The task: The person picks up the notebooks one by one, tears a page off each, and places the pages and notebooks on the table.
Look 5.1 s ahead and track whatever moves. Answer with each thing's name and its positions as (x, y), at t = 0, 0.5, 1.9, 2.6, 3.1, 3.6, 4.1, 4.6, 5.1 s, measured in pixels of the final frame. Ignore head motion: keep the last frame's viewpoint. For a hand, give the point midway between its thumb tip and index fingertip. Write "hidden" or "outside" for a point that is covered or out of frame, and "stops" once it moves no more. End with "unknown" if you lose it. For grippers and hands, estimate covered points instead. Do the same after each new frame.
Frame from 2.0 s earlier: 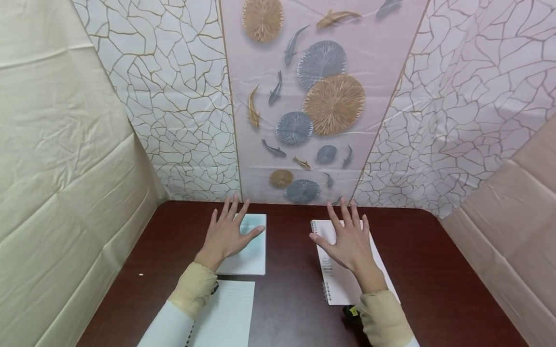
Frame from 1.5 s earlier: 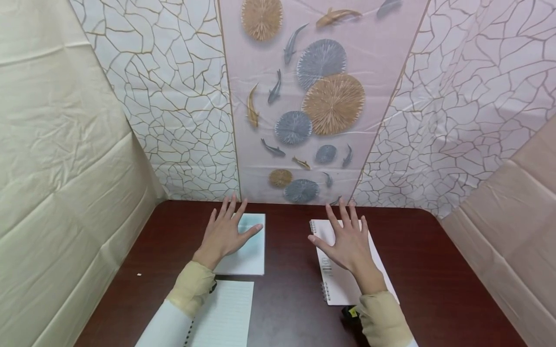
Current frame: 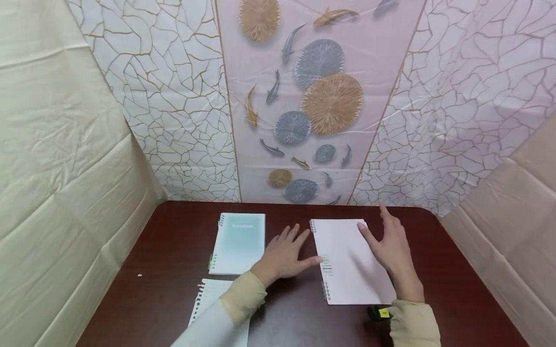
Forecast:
left hand: (319, 243) (350, 264) (350, 280) (349, 280) unknown
right hand: (376, 214) (385, 227) (382, 255) (385, 255) (386, 258) (383, 258) (379, 246) (364, 232) (354, 229)

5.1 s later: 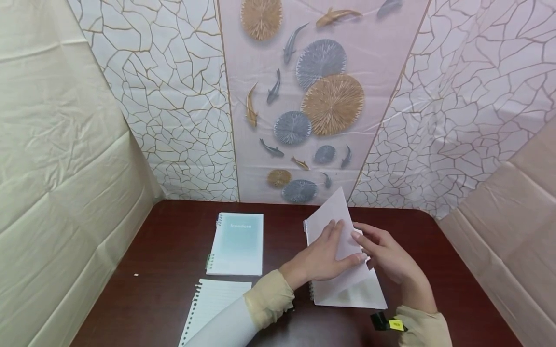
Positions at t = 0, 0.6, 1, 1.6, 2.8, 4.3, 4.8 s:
pale pink spiral notebook: (344, 260) (341, 264) (340, 264) (333, 264) (313, 257) hidden hidden
left hand: (356, 235) (354, 229) (353, 229) (343, 224) (280, 220) unknown
right hand: (353, 230) (347, 229) (345, 229) (338, 227) (357, 224) (360, 226) (362, 225)

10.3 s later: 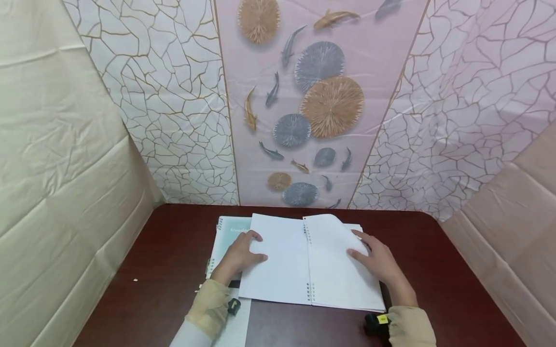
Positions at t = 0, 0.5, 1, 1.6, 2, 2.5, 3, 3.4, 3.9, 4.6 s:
left hand: (270, 247) (270, 246) (270, 247) (270, 247) (271, 247) (281, 247) (311, 266) (314, 272) (317, 274) unknown
right hand: (355, 239) (369, 230) (365, 247) (361, 246) (360, 244) (361, 243) (361, 243) (361, 243) (363, 243) (366, 244)

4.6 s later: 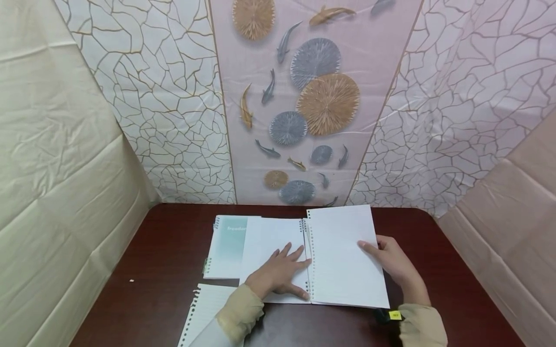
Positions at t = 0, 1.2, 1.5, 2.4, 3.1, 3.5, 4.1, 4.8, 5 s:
white hole-punched page: (346, 256) (348, 256) (350, 257) (353, 260) stops
right hand: (363, 241) (366, 243) (367, 244) (372, 251) (374, 252) (375, 251) stops

